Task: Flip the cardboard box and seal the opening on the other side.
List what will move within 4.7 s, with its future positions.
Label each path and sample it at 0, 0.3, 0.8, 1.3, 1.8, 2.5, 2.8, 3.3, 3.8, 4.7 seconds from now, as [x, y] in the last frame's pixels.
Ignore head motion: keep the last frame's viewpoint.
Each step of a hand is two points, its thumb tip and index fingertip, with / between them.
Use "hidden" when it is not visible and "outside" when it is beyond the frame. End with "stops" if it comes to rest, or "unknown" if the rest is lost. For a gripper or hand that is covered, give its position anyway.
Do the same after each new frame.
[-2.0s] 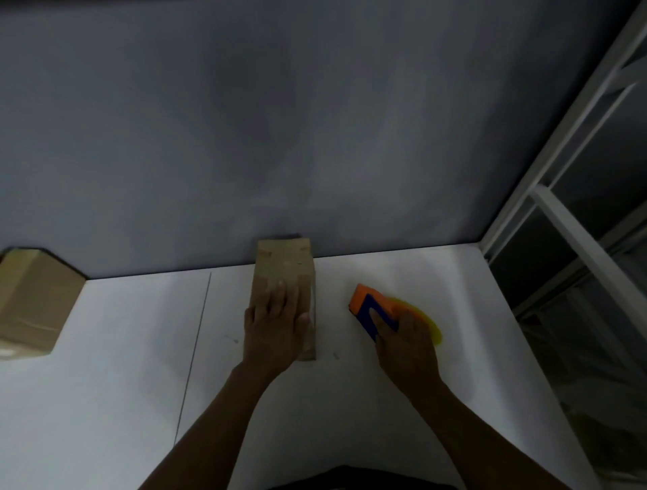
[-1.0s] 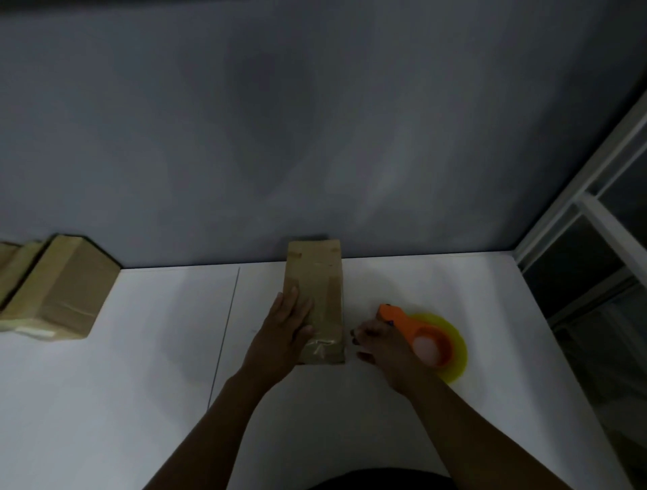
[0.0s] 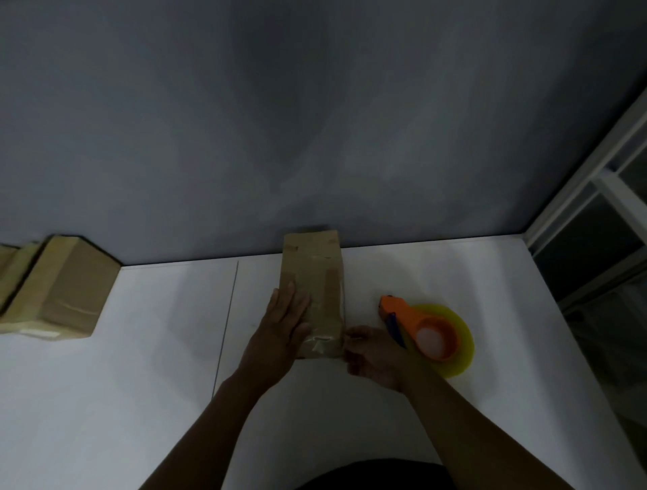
left hand: [310, 324]/[306, 291] [310, 324]/[306, 291] [309, 323]/[306, 293] [312, 323]/[307, 295] [313, 324]/[310, 295] [316, 326]/[312, 295] [317, 323]/[309, 288] [294, 340]/[289, 318] [298, 340]/[293, 319] [311, 330]/[299, 308]
right hand: [340, 344]/[339, 342] [342, 345]/[340, 349] [362, 332]/[365, 338] [357, 331]/[359, 338] [359, 319]/[356, 325] [357, 336]/[359, 333] [347, 366]/[347, 319] [336, 328]/[331, 304] [331, 332]/[328, 302] [325, 337]/[330, 313]

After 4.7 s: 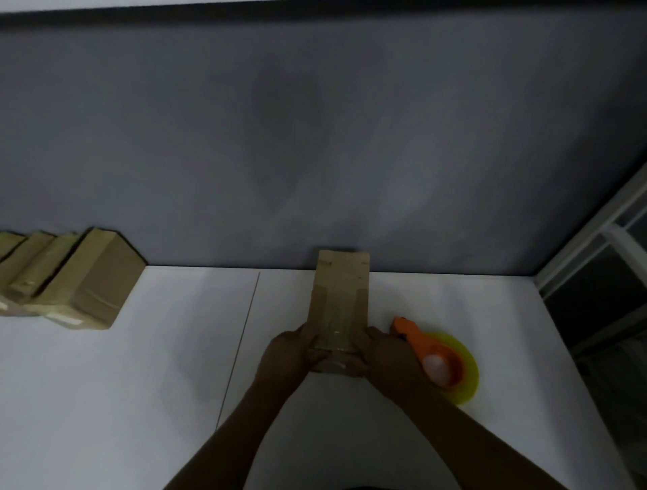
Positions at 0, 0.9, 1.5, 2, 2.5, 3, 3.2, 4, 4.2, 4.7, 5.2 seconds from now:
taped brown cardboard box with red lettering: [340, 309] [334, 318] [331, 332] [332, 308] [332, 306] [322, 302] stops
orange and blue tape dispenser with yellow roll: [436, 361] [436, 361] [436, 361] [435, 357] [426, 330] [410, 334] [413, 334] [399, 329] [403, 314] [411, 318] [398, 320]
left hand: [336, 341]/[323, 320] [309, 345]/[292, 298] [345, 352]/[321, 303] [352, 333]/[348, 312] [360, 304]/[356, 288] [351, 287]/[355, 291] [351, 302]/[351, 293] [340, 283]/[338, 279] [340, 275]/[338, 271] [291, 271]/[294, 269] [288, 322]/[286, 320]
right hand: [347, 351]/[350, 329] [374, 341]/[359, 326] [367, 332]/[367, 315] [405, 380]/[420, 347] [444, 346]/[437, 343] [446, 330]/[427, 323] [448, 327]/[428, 321] [391, 362]/[402, 299] [400, 358]/[410, 291] [420, 345]/[416, 281] [401, 337]/[392, 291]

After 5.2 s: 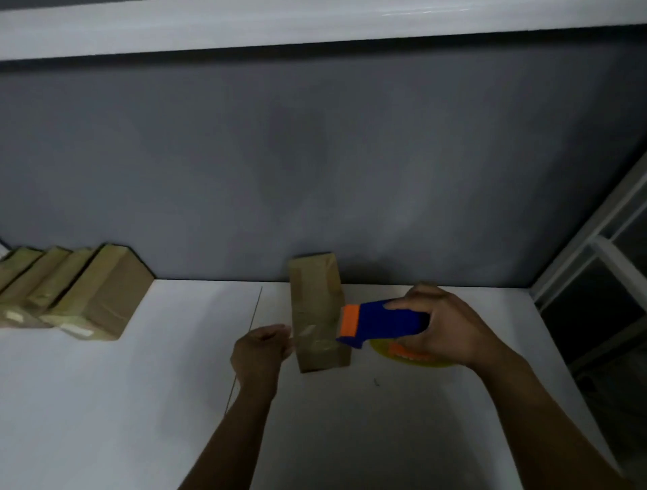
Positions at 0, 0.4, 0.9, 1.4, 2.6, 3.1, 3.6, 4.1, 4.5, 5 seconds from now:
orange and blue tape dispenser with yellow roll: [390, 327] [384, 321] [378, 331] [370, 336] [397, 342] [379, 346] [372, 347] [396, 322] [421, 344] [421, 351]
left hand: [288, 331]/[286, 329] [285, 327]/[287, 328] [285, 339]/[287, 339] [290, 344]/[287, 331] [302, 320]/[290, 294] [324, 318]/[309, 304] [332, 328]/[312, 301] [331, 318]/[310, 305] [321, 326]/[311, 320] [314, 328]/[294, 308]
right hand: [394, 344]/[384, 300] [387, 339]/[377, 297] [385, 352]/[375, 311] [375, 359]/[368, 316] [407, 369]/[396, 326] [386, 370]/[380, 335] [372, 372]/[367, 338] [389, 360]/[398, 323] [385, 349]/[392, 325] [350, 349]/[347, 348]

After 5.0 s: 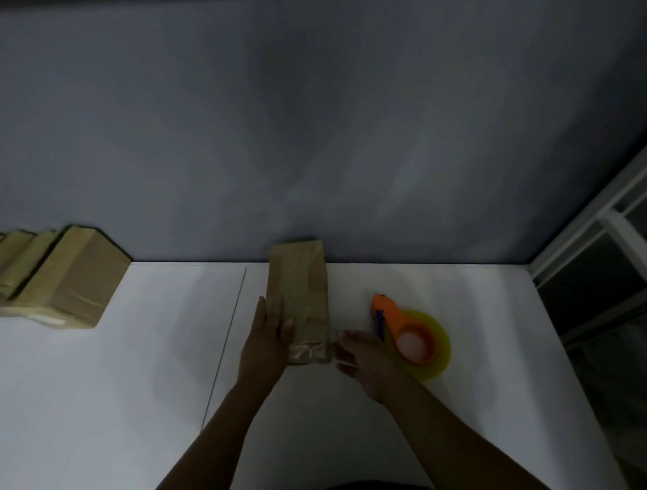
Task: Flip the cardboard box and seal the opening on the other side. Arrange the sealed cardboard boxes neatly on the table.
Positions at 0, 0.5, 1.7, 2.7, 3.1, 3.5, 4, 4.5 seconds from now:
taped brown cardboard box with red lettering: [299, 300] [301, 300] [301, 303] [306, 304] [326, 314] [322, 328] [166, 340] [84, 322]
left hand: [295, 317]/[276, 294] [296, 322]/[281, 290] [281, 352]/[279, 329] [291, 343]/[293, 326] [299, 291]/[260, 265] [321, 345]/[300, 324] [134, 380]/[127, 355] [22, 354]/[19, 328]
right hand: [336, 336]/[334, 335] [333, 342]/[332, 333] [319, 336]/[314, 312] [347, 342]/[331, 320] [358, 357]/[344, 335] [357, 349]/[363, 319] [158, 378]/[179, 348] [57, 344]/[83, 324]

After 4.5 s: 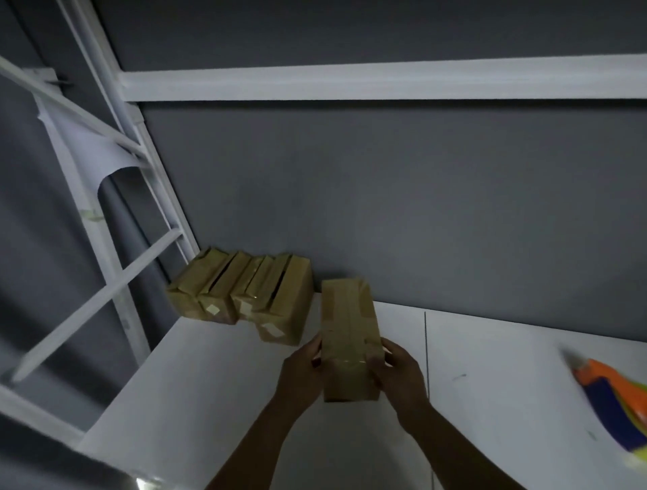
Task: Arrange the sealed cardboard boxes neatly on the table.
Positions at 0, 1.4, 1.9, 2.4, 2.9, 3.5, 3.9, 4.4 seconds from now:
taped brown cardboard box with red lettering: [350, 336] [327, 303] stops
brown cardboard box with white shipping label: [284, 299] [279, 301] [251, 341] [269, 401] [504, 470] [622, 414] [610, 408] [622, 407]
left hand: [337, 354]/[338, 331] [270, 312]/[268, 290] [233, 359]/[227, 338] [252, 430]/[240, 411] outside/[472, 454] [646, 431]/[593, 396] [631, 460]/[609, 421] [642, 401]/[564, 353]
right hand: [366, 349]/[370, 337] [277, 306]/[287, 305] [246, 357]/[251, 350] [280, 438]/[281, 408] outside/[535, 489] outside outside/[642, 402] outside/[635, 400]

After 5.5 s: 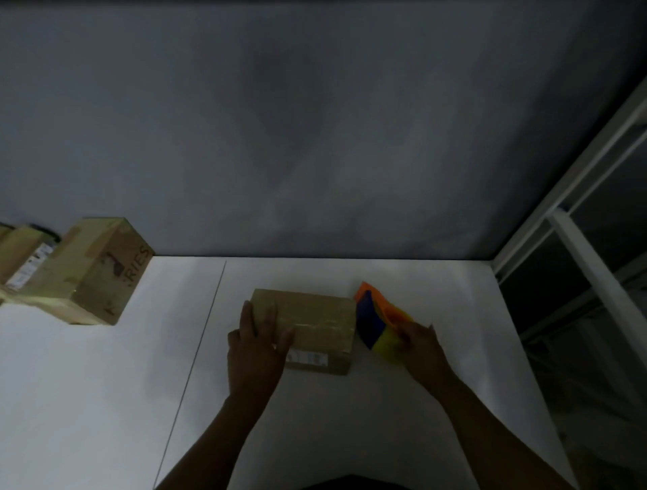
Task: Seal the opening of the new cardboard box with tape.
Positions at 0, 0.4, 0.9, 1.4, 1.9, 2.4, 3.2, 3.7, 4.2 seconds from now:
orange and blue tape dispenser with yellow roll: [385, 322] [407, 274] [357, 277] [348, 273] [357, 277] [345, 280] [353, 286] [339, 294] [337, 295]
brown cardboard box with white shipping label: [303, 329] [332, 318] [334, 327] stops
left hand: [295, 331]/[270, 304] [319, 320]/[297, 295] [331, 275]/[329, 272] [308, 285]/[312, 267] [291, 263]/[296, 258] [280, 267]/[279, 268] [266, 287]/[266, 290] [273, 299]/[273, 299] [278, 302]/[258, 292]
right hand: [397, 340]/[387, 323] [442, 278]/[431, 269] [435, 239]/[378, 249] [351, 299]/[358, 233] [358, 304]/[367, 240] [356, 309]/[352, 242] [362, 304]/[346, 253] [343, 296]/[325, 259] [337, 307]/[326, 278]

